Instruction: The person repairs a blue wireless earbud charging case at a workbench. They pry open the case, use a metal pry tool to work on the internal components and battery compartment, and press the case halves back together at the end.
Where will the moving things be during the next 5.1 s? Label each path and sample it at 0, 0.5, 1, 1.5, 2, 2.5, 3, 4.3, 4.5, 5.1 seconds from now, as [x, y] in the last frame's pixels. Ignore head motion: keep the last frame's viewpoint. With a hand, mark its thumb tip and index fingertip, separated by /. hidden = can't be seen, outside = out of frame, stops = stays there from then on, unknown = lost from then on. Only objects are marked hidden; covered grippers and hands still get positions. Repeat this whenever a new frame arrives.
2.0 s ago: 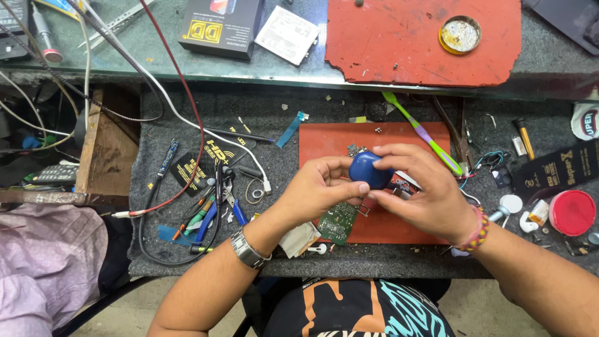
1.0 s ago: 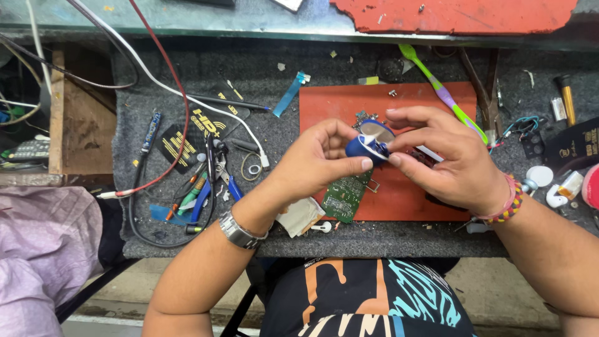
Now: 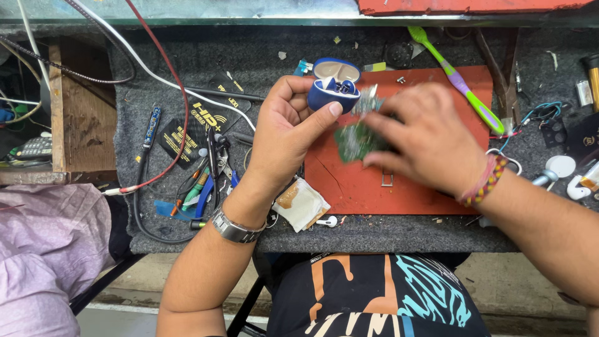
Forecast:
blue earbud charging case: [334, 89] [350, 104] [350, 129] [358, 138] [370, 163] [371, 164] [371, 159] [371, 155] [372, 157] [356, 140]
blue earbud: [347, 88] [361, 105] [361, 128] [370, 139] [380, 165] [380, 168] [402, 158] [402, 124] stops
blue earbud: [331, 85] [344, 102] [348, 127] [354, 133] [372, 157] [371, 156] [370, 156] [381, 160] [382, 161] [420, 109]
large green circuit board: [363, 140] [402, 91] stops
small teal circuit board: [367, 100] [385, 60] stops
SIM card tray: [387, 178] [387, 178] [455, 99] stops
left hand: [333, 108]/[324, 88] [343, 116]/[338, 100] [344, 114]/[353, 117] [341, 113]/[373, 108] [362, 141]/[387, 126] [366, 146]/[387, 128] [362, 136]/[385, 120] [376, 161]/[387, 120] [380, 165]/[390, 121] [357, 128]/[370, 106]
right hand: [367, 164]/[366, 118] [396, 196]/[383, 167] [459, 111]/[469, 88] [406, 167]/[404, 148] [395, 180]/[388, 166] [394, 182]/[387, 166] [415, 162]/[414, 148] [394, 175]/[379, 145] [394, 176]/[382, 148] [433, 117]/[434, 94]

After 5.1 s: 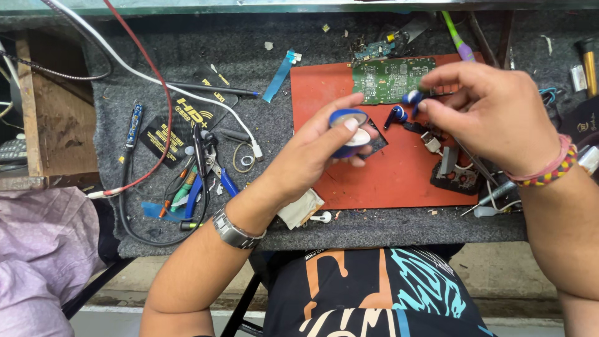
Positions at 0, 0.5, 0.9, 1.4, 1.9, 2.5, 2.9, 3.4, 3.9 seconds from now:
blue earbud charging case: [349, 133] [338, 135] [336, 143] [339, 149] [338, 141] [344, 145] [351, 155] [354, 159] [352, 163]
metal tweezers: [477, 164] [477, 164] [477, 164] [453, 134] [460, 141] [473, 145] [476, 156] [472, 173] [462, 186]
left hand: [349, 121]/[362, 97] [333, 110]/[355, 112] [326, 106]/[361, 122] [331, 116]/[366, 129] [339, 127]/[367, 116] [346, 125]/[370, 125] [354, 145]/[379, 134] [360, 155]/[381, 140] [359, 163]/[375, 152]
right hand: [426, 107]/[427, 84] [457, 169]/[450, 145] [462, 156]/[470, 137] [457, 162]/[466, 150] [475, 165]/[479, 143] [442, 183]/[435, 165] [419, 184]/[453, 144] [404, 185]/[417, 170] [397, 196]/[406, 185]

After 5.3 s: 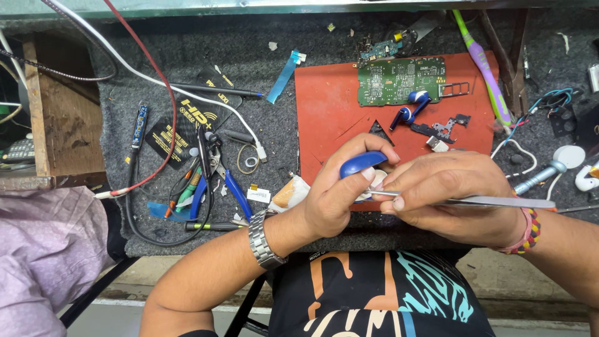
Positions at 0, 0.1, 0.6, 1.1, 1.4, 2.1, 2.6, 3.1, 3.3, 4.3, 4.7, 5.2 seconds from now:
blue earbud charging case: [364, 174] [364, 174] [355, 165] [361, 170] [358, 168] [354, 160] [358, 163] [357, 161] [358, 162] [359, 162] [354, 159] [363, 165]
metal tweezers: [463, 200] [463, 205] [443, 227] [455, 190] [453, 203] [449, 178] [451, 191] [442, 222] [444, 223] [453, 203] [442, 218] [457, 184]
left hand: [368, 173]/[391, 161] [367, 173]/[388, 165] [355, 161]/[377, 152] [364, 171]/[385, 159] [360, 165]/[382, 151] [356, 154]/[377, 144] [362, 163]/[381, 149] [362, 157]/[379, 144] [361, 154]/[383, 145] [361, 146]/[383, 144] [352, 142]/[376, 139] [367, 161]/[386, 151]
right hand: [394, 213]/[399, 202] [393, 218]/[397, 208] [383, 213]/[390, 211] [390, 209]/[395, 199] [382, 210]/[390, 202] [384, 196]/[392, 187] [385, 204]/[389, 197] [375, 207]/[384, 203] [383, 204]/[388, 204] [388, 200]/[395, 192] [378, 198]/[384, 194] [392, 203]/[400, 194]

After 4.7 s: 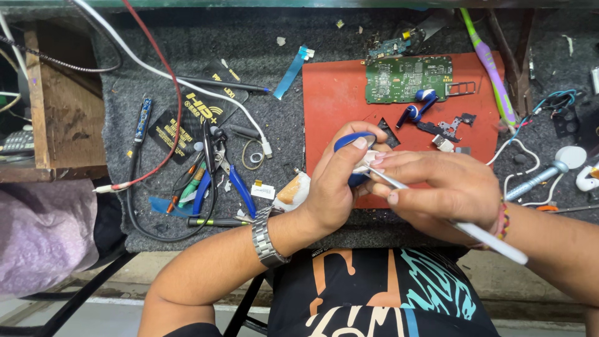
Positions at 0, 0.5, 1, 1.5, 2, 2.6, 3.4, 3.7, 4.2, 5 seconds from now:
blue earbud charging case: [358, 157] [367, 163] [362, 163] [360, 163] [366, 165] [360, 168] [364, 170] [360, 167] [355, 161] [365, 171]
metal tweezers: [446, 215] [461, 182] [451, 230] [444, 240] [481, 194] [487, 188] [477, 177] [469, 189] [463, 169] [484, 178]
left hand: [357, 139]/[380, 137] [372, 159]/[390, 150] [368, 157]/[390, 148] [364, 157]/[385, 153] [367, 155]/[391, 153] [358, 149]/[391, 152] [370, 166]/[391, 158] [361, 160]/[383, 157] [356, 146]/[379, 147] [369, 165]/[391, 162]
right hand: [382, 195]/[390, 191] [396, 201]/[405, 192] [388, 210]/[396, 207] [392, 219]/[391, 209] [404, 202]/[414, 190] [410, 190]/[432, 178] [408, 197]/[414, 187] [402, 195]/[409, 190] [402, 184]/[407, 178] [409, 192]/[417, 183]

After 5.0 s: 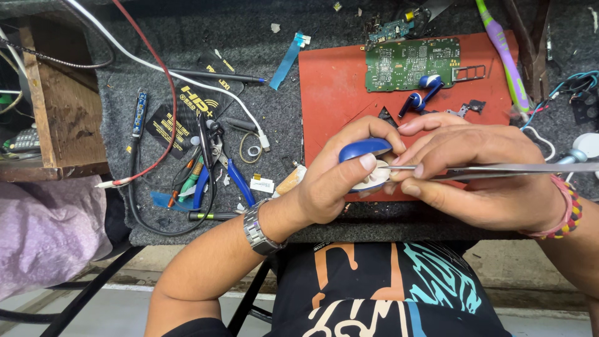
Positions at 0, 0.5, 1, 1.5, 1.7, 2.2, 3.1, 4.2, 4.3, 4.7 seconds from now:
blue earbud charging case: [366, 164] [367, 166] [353, 158] [345, 156] [343, 155] [339, 155] [369, 148] [366, 156] [365, 157] [372, 159]
metal tweezers: [491, 170] [485, 187] [469, 215] [429, 224] [421, 223] [407, 223] [501, 153] [477, 171] [476, 174] [461, 193]
left hand: [369, 158]/[394, 153] [370, 163]/[395, 159] [349, 147]/[382, 142] [337, 137]/[368, 131] [334, 137]/[364, 133] [325, 137]/[359, 128] [355, 135]/[384, 119] [346, 120]/[387, 139] [347, 126]/[386, 141] [358, 135]/[389, 149]
right hand: [412, 186]/[419, 176] [422, 202]/[415, 199] [398, 197]/[401, 194] [387, 196]/[385, 193] [382, 195]/[378, 194] [377, 195]/[373, 195] [447, 158]/[431, 155] [411, 184]/[422, 168] [410, 187]/[417, 171] [401, 202]/[398, 196]

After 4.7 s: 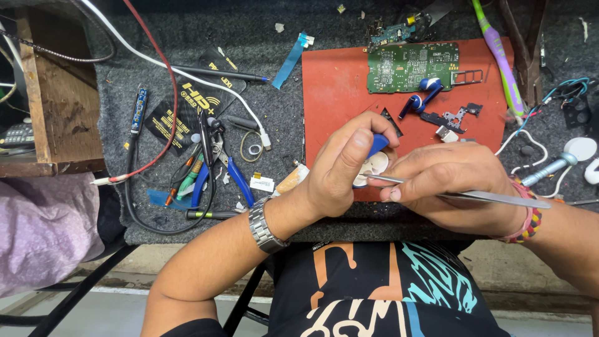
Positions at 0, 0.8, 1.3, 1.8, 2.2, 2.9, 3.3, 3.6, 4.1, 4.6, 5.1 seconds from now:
blue earbud charging case: [373, 159] [368, 155] [368, 156] [368, 136] [366, 135] [371, 137] [369, 161] [371, 162] [376, 167] [382, 174] [396, 179]
metal tweezers: [459, 193] [441, 228] [460, 220] [502, 128] [495, 136] [491, 151] [492, 153] [485, 168] [432, 173] [437, 174] [451, 167]
left hand: [360, 135]/[388, 150] [333, 122]/[387, 131] [337, 122]/[387, 139] [354, 112]/[372, 98] [366, 122]/[370, 101] [366, 122]/[376, 101] [349, 110]/[391, 124] [368, 157]/[373, 112] [388, 200]/[384, 120] [381, 216]/[395, 116] [384, 114]/[418, 143]
right hand: [400, 203]/[397, 196] [387, 205]/[392, 203] [391, 200]/[390, 197] [457, 132]/[472, 114] [437, 139]/[450, 125] [439, 152]/[449, 136] [448, 155]/[451, 134] [444, 148]/[439, 152] [396, 190]/[381, 176] [398, 191]/[382, 173] [406, 180]/[395, 169]

